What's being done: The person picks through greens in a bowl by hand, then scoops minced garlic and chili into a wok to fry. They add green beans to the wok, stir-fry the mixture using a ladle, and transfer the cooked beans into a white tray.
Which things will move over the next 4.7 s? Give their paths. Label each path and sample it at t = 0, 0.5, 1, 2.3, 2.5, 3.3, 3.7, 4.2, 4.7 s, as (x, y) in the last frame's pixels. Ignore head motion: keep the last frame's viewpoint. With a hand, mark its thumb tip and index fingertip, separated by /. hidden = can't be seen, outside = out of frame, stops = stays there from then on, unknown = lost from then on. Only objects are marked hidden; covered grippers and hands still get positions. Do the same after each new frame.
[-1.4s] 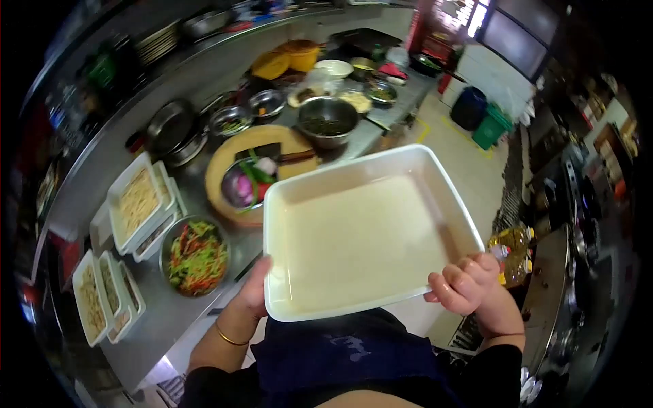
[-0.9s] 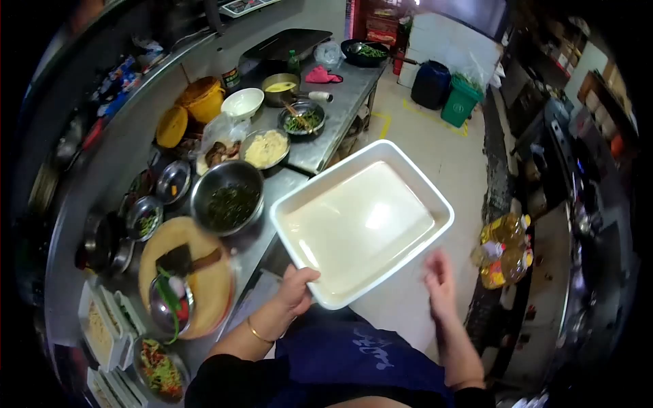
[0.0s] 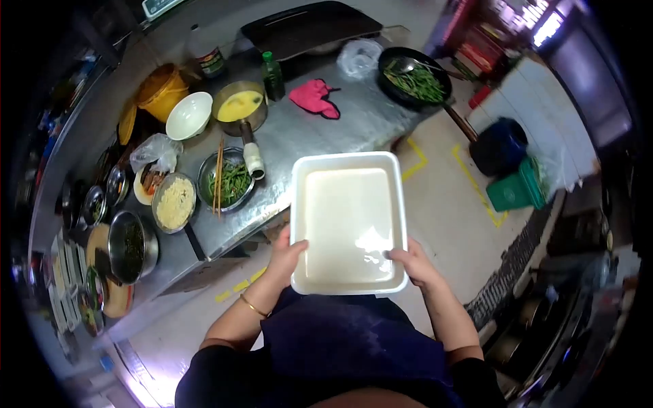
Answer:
white rectangular tray: (348, 223) (401, 122) (373, 114) (331, 105) stops
pink and gray cloth: (314, 99) (316, 96) (287, 148) (466, 162) (490, 161) (451, 132) (453, 125) (449, 129) (455, 139)
left hand: (309, 240)/(309, 225) (323, 100)/(312, 93) (271, 149)/(277, 138) (455, 153)/(439, 139) (483, 168)/(475, 144) (450, 116)/(439, 125) (449, 108)/(453, 116) (454, 113)/(449, 113) (460, 126)/(455, 120)
right hand: (391, 256)/(387, 236) (441, 149)/(441, 131) (412, 123)/(404, 107) (493, 161)/(489, 152) (508, 166)/(508, 154) (464, 118)/(455, 116) (471, 120)/(463, 111) (463, 85)/(455, 73) (475, 80)/(464, 69)

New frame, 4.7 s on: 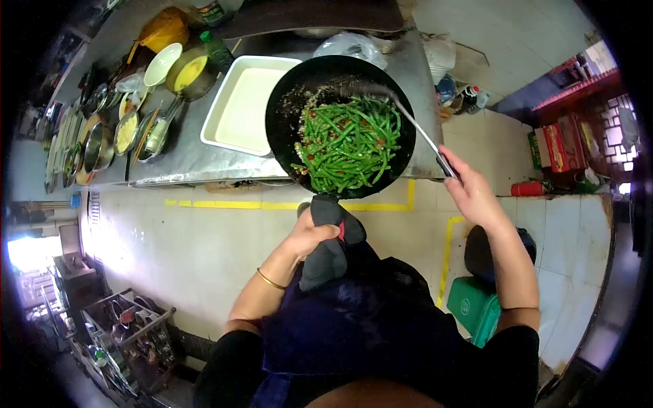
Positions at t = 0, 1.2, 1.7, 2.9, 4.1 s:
pink and gray cloth: (329, 237) (191, 152) (199, 155) (290, 213) (209, 306)
black wok: (341, 126) (214, 88) (201, 67) (322, 97) (192, 204)
metal slotted ladle: (403, 110) hidden (266, 66) (433, 86) (300, 85)
left hand: (337, 230)/(338, 218) (193, 151)/(182, 134) (202, 154)/(184, 138) (304, 203)/(303, 184) (219, 318)/(212, 300)
right hand: (448, 180)/(441, 149) (266, 125)/(265, 116) (290, 127)/(290, 108) (439, 178)/(440, 168) (290, 236)/(288, 203)

